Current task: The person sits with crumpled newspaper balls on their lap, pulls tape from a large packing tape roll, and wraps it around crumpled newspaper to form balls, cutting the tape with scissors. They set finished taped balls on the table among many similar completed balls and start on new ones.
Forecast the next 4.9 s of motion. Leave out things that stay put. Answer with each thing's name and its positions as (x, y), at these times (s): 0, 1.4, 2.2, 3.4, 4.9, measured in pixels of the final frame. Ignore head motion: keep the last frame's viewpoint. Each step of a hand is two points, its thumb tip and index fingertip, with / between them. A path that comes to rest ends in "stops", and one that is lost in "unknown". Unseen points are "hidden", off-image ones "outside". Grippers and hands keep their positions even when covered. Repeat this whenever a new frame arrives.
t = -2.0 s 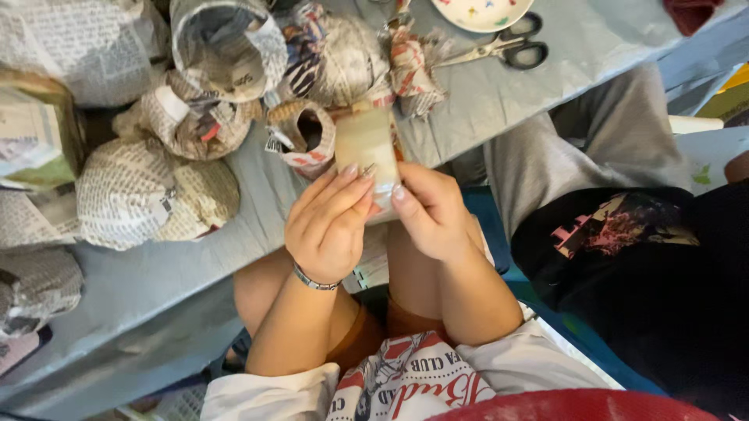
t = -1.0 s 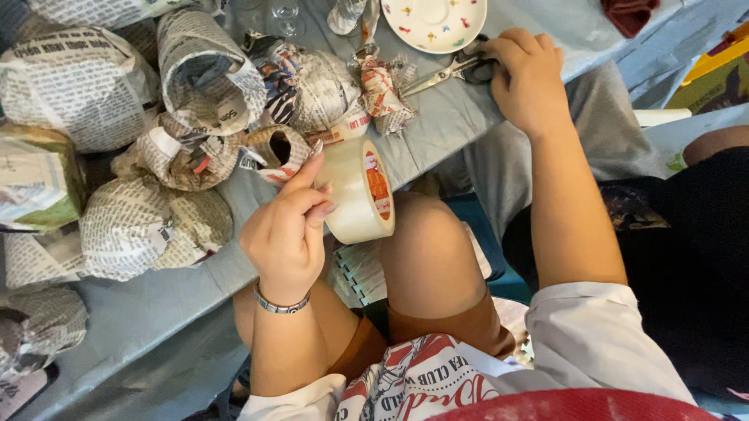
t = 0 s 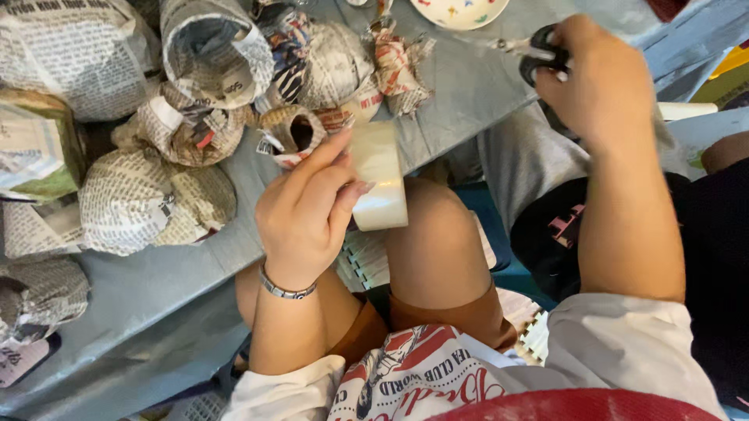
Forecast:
packing tape roll: (377, 175) (249, 126) (213, 96) outside outside
black-handled scissors: (522, 48) (377, 131) (404, 30) hidden (410, 34)
strip of clear tape: hidden hidden (271, 176) (221, 167) (273, 134)
left hand: (361, 175)/(347, 171) (267, 148)/(251, 143) (264, 173)/(235, 107) (223, 177)/(200, 186) (247, 190)/(216, 161)
right hand: (545, 70)/(562, 43) (410, 152)/(396, 105) (429, 46)/(429, 26) (386, 66)/(385, 31) (291, 154)/(271, 120)

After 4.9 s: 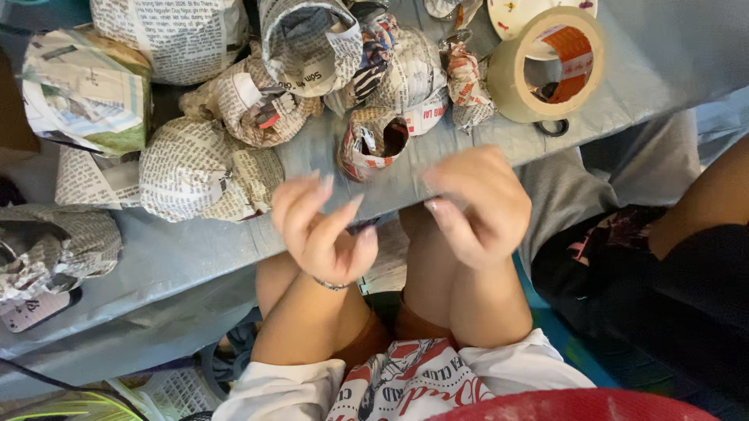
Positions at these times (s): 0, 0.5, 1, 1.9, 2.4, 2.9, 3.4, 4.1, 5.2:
newspaper bundle with red and yellow print: (372, 143) (386, 149) (374, 151) (386, 149) (390, 136) (392, 149) (431, 149) (455, 137) (453, 128)
strip of clear tape: (421, 185) hidden hidden (529, 149) (515, 120) (469, 143) (438, 143) hidden hidden
left hand: (375, 224)/(358, 195) (414, 183)/(372, 129) (377, 145)/(363, 138) (398, 164)/(385, 120) (400, 145)/(388, 111) (400, 154)/(398, 130) (438, 145)/(438, 130) (482, 140)/(474, 108) (481, 143)/(462, 95)
right hand: (429, 202)/(428, 176) (397, 174)/(472, 91) (407, 182)/(493, 78) (426, 173)/(532, 117) (456, 178)/(518, 114) (475, 147)/(463, 176) (450, 148)/(460, 189) (482, 152)/(476, 193) (503, 94)/(469, 166)

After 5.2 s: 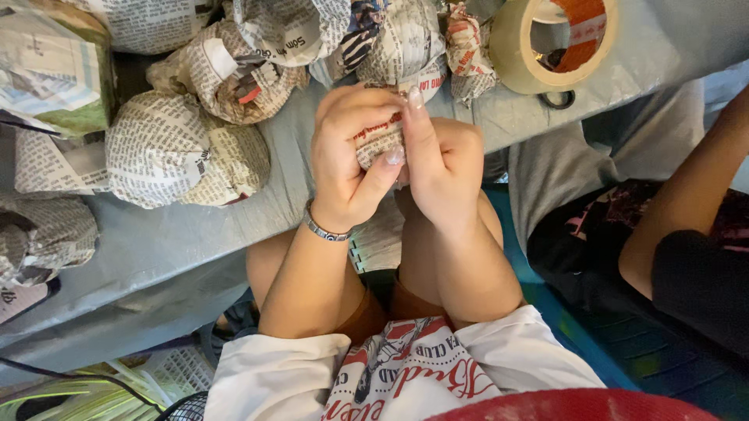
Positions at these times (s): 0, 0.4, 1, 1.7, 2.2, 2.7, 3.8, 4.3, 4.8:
newspaper bundle with red and yellow print: (379, 138) (384, 137) (374, 148) (357, 141) (326, 155) (346, 158) (300, 32) (335, 31) (335, 31)
left hand: (399, 149)/(383, 113) (398, 142)/(392, 103) (413, 194)/(409, 140) (389, 145)/(373, 129) (338, 156)/(275, 140) (287, 126)/(269, 79) (259, 139)/(263, 107) (292, 124)/(289, 124) (319, 147)/(324, 135)
right hand: (417, 109)/(402, 163) (412, 100)/(404, 160) (418, 141)/(405, 172) (360, 192)/(364, 132) (347, 178)/(361, 115) (371, 192)/(401, 138) (307, 78)/outside unknown

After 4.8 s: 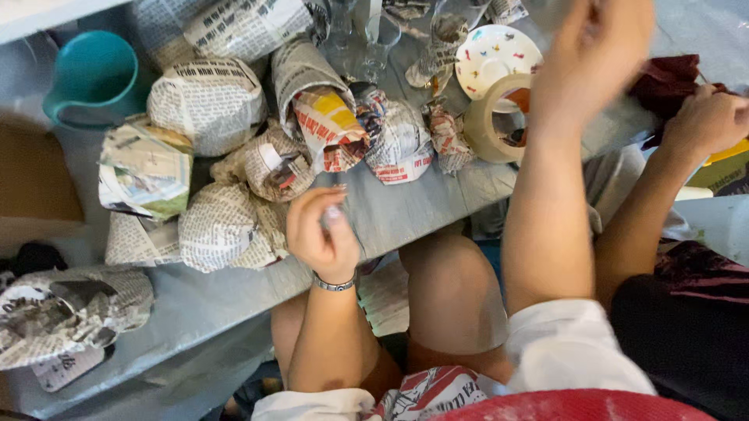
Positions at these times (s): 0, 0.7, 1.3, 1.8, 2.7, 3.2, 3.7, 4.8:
newspaper sheet with blue headline and photo: hidden (481, 162) (467, 184) (423, 168) (386, 244) (425, 244) (440, 215) (390, 227)
small clear glass: hidden hidden hidden hidden hidden (541, 113) (442, 225) hidden
left hand: (334, 204)/(337, 196) (438, 230)/(406, 207) (451, 241)/(446, 202) (299, 215)/(299, 201) (314, 251)/(317, 244) (372, 233)/(373, 208) (421, 175)/(455, 162) (395, 265)/(387, 247)
right hand: outside (544, 165)/(555, 159) (513, 204)/(519, 196) (562, 141)/(562, 152) unknown

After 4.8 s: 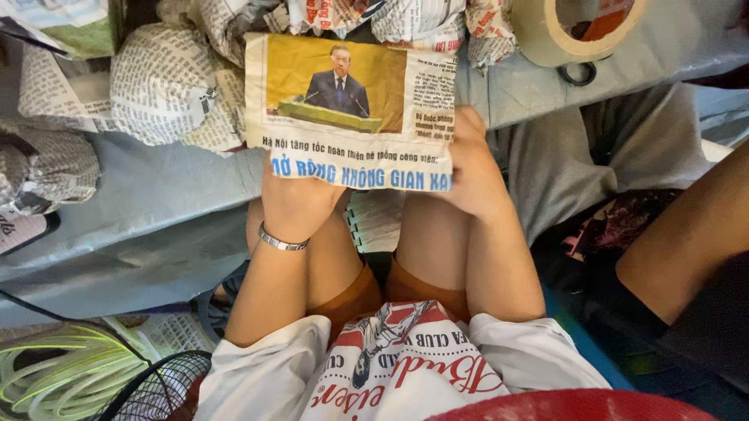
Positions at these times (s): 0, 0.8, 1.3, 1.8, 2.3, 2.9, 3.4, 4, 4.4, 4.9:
newspaper sheet with blue headline and photo: (351, 113) (380, 133) (376, 118) (381, 80) (386, 85) (388, 84) (390, 87) (388, 92) (392, 93) (396, 100)
left hand: (352, 161)/(345, 137) (350, 158)/(335, 123) (348, 130)/(344, 118) (356, 141)/(339, 108) (359, 127)/(351, 118) (358, 124)/(353, 99) (375, 114)/(360, 124) (388, 150)/(366, 118) (376, 120)/(361, 113) (375, 116)/(371, 108)
right hand: (409, 178)/(409, 148) (447, 118)/(453, 109) (391, 153)/(400, 120) (400, 131)/(397, 105) (408, 115)/(418, 101) (412, 137)/(410, 99) (402, 127)/(408, 98) (395, 134)/(396, 99) (401, 140)/(410, 101) (406, 128)/(417, 98)

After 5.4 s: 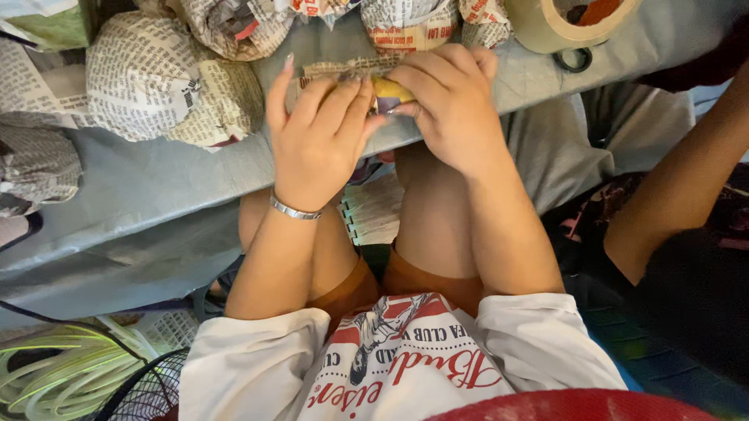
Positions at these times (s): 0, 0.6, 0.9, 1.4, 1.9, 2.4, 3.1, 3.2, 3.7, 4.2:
newspaper sheet with blue headline and photo: (386, 89) (396, 113) (422, 93) (414, 98) (382, 96) (375, 104) (373, 95) (371, 93) (382, 95) (405, 114)
left hand: (375, 115)/(362, 82) (378, 142)/(365, 86) (386, 112)/(379, 70) (405, 111)/(385, 89) (381, 114)/(363, 85) (382, 113)/(366, 89) (384, 114)/(359, 89) (383, 113)/(361, 90) (393, 119)/(369, 101) (401, 139)/(383, 116)
right hand: (393, 107)/(394, 71) (409, 138)/(423, 90) (432, 127)/(453, 70) (402, 101)/(480, 75) (376, 115)/(401, 90) (357, 118)/(374, 81) (356, 101)/(385, 81) (358, 100)/(383, 79) (365, 107)/(403, 79) (380, 110)/(409, 68)

